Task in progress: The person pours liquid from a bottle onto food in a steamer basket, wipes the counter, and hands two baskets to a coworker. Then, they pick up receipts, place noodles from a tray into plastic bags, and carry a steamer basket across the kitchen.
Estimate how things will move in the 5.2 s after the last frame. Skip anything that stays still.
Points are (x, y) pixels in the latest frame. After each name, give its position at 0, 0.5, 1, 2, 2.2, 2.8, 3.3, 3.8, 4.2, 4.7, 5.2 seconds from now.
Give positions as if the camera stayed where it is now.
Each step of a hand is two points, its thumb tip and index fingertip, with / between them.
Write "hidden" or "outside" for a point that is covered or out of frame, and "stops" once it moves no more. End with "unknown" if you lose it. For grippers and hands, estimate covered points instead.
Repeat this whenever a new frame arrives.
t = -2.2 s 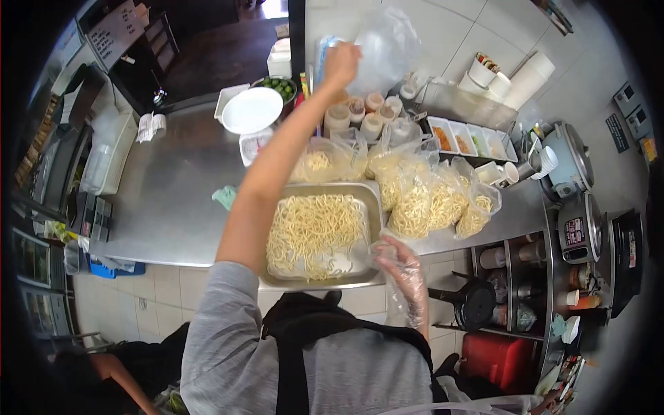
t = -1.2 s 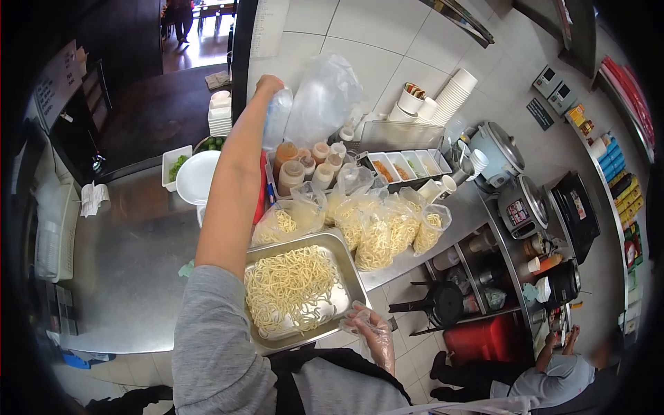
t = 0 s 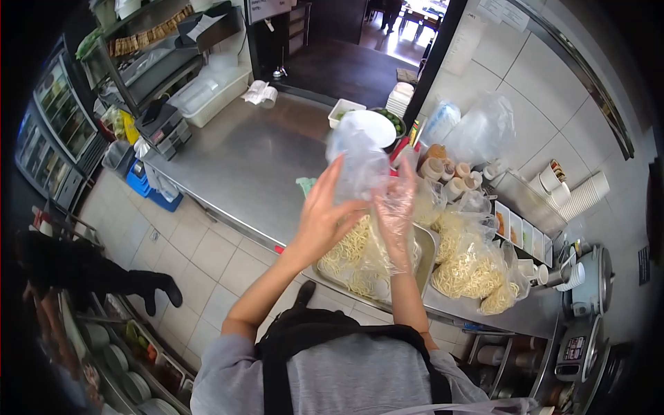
clear plastic bag: (358, 161) (269, 221) (291, 195) (358, 202) (358, 200) (362, 240) (359, 231) (360, 220) (359, 226) (358, 221) (359, 216)
bunch of yellow noodles: (353, 252) (353, 252) (345, 245) (372, 247) (369, 244) (364, 244) (363, 227) (362, 216) (357, 228) (355, 226) (355, 222)
left hand: (355, 210)/(362, 188) (261, 233)/(257, 205) (303, 215)/(303, 179) (354, 244)/(382, 219) (354, 244)/(379, 216) (359, 253)/(375, 211) (355, 233)/(369, 191) (356, 219)/(375, 177) (353, 222)/(368, 189) (352, 213)/(370, 184) (353, 212)/(370, 184)
right hand: (370, 192)/(400, 160) (381, 247)/(402, 231) (344, 253)/(357, 223) (376, 231)/(375, 222) (368, 228)/(368, 221) (364, 240)/(370, 235) (361, 242)/(387, 218) (369, 222)/(384, 199) (384, 204)/(388, 185) (378, 213)/(383, 192) (379, 215)/(387, 205)

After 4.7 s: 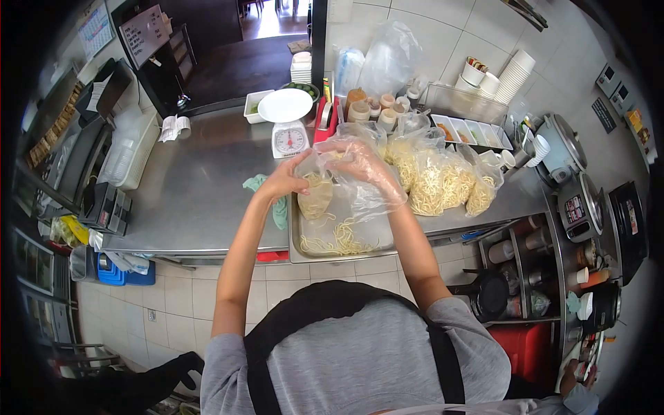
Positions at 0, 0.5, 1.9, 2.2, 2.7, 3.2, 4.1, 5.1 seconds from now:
clear plastic bag: (314, 187) (313, 181) (296, 103) (289, 100) (285, 93) (287, 156) (312, 173) (319, 191)
bunch of yellow noodles: (314, 194) (313, 190) (291, 108) (274, 101) (281, 100) (286, 173) (310, 186) (319, 202)
left hand: (305, 182)/(308, 150) (305, 180)/(308, 149) (305, 97)/(316, 89) (315, 110)/(324, 100) (284, 84)/(280, 66) (279, 133)/(282, 109) (304, 168)/(308, 135) (318, 185)/(321, 153)
right hand: (328, 167)/(322, 147) (330, 172)/(333, 160) (425, 210)/(427, 202) (410, 217)/(414, 202) (349, 243)/(354, 224) (354, 199)/(350, 194) (341, 214)/(343, 203) (330, 165)/(330, 155)

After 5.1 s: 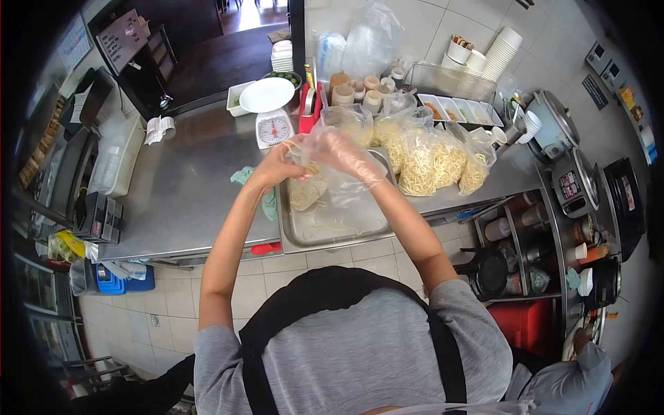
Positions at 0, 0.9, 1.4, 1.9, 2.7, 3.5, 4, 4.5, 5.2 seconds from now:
clear plastic bag: (306, 178) (253, 81) (271, 91) (271, 85) (291, 155) (382, 172) stops
bunch of yellow noodles: (306, 189) (250, 92) (262, 96) (269, 94) (287, 170) (376, 179) stops
left hand: (304, 172)/(305, 140) (249, 58)/(255, 40) (286, 87)/(297, 73) (266, 76)/(269, 63) (282, 133)/(290, 110) (379, 163)/(383, 147) (255, 206)/(252, 195) (262, 223)/(260, 214) (256, 225)/(255, 216)
right hand: (314, 150)/(314, 140) (384, 178)/(383, 167) (397, 195)/(397, 184) (380, 208)/(382, 201) (321, 204)/(314, 201) (330, 216)/(331, 210) (334, 192)/(330, 188) (416, 129)/(406, 126) (489, 110)/(488, 112)

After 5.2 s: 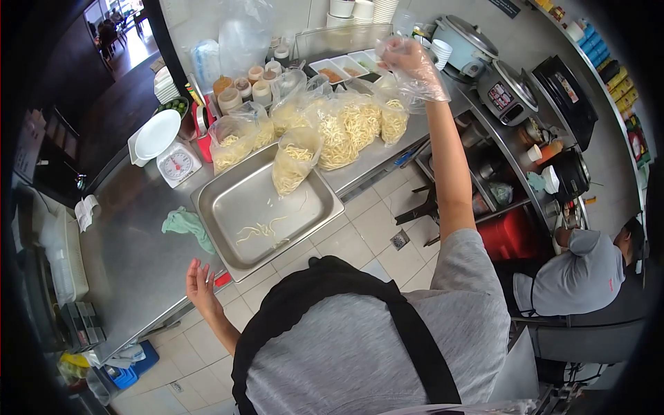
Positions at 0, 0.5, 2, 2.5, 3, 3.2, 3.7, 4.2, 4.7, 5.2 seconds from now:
left hand: (198, 269)/(194, 260) (198, 267)/(194, 259) (336, 83)/(348, 80) (350, 87)/(359, 75) (342, 73)/(353, 64) (313, 70)/(324, 55) (220, 259)/(210, 251) (238, 263)/(229, 253) stops
right hand: (381, 54)/(382, 56) (387, 72)/(391, 69) (389, 48)/(380, 43) (376, 61)/(373, 55) (358, 98)/(345, 87) (293, 205)/(278, 199) (254, 245)/(245, 243) (252, 247)/(248, 245) (249, 270)/(252, 262) (249, 266)/(246, 263)

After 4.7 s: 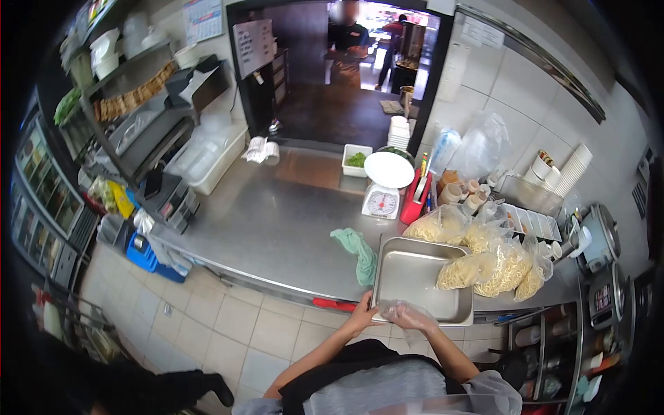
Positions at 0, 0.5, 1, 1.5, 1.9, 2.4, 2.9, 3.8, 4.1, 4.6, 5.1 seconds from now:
bamboo steamer basket of food with white plate: (356, 51) (356, 51) (356, 51) (356, 51) (356, 51) (356, 51) (356, 51) (296, 152) (288, 147) (252, 168) (237, 170)
left hand: (378, 308)/(373, 292) (378, 308)/(373, 292) (467, 290)/(474, 280) (512, 255)/(512, 253) (509, 259)/(510, 257) (493, 315)/(510, 297) (300, 275)/(289, 257) (269, 161)/(272, 171) (277, 157)/(282, 162) (258, 202)/(263, 194) (249, 221)/(253, 208)
right hand: (385, 318)/(388, 314) (391, 316)/(388, 312) (499, 286)/(497, 278) (532, 243)/(531, 240) (513, 250)/(514, 250) (542, 236)/(548, 230) (293, 282)/(295, 269) (324, 160)/(324, 170) (315, 162)/(317, 171) (288, 207)/(305, 208) (258, 229)/(280, 213)

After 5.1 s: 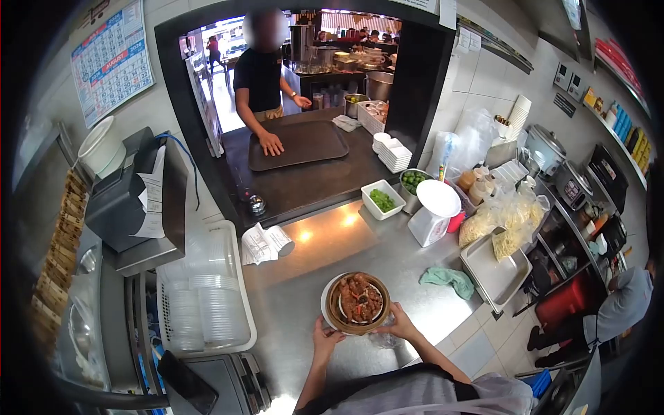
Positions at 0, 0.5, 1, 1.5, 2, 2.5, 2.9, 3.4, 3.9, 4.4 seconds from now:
bamboo steamer basket of food with white plate: (357, 302) (361, 304) (417, 346) (553, 334) (585, 304) (587, 250) (583, 237) (582, 230) (587, 227) hidden
left hand: (341, 331)/(324, 315) (320, 306)/(321, 301) (352, 344)/(355, 336) (507, 322)/(514, 321) unknown
right hand: (374, 332)/(380, 301) (390, 305)/(383, 301) (416, 351)/(414, 342) (548, 353)/(543, 345) (579, 322)/(574, 319) (565, 335)/(560, 340) (593, 308)/(590, 313) (610, 275)/(610, 278) (607, 279)/(608, 279) (549, 273)/(546, 271)

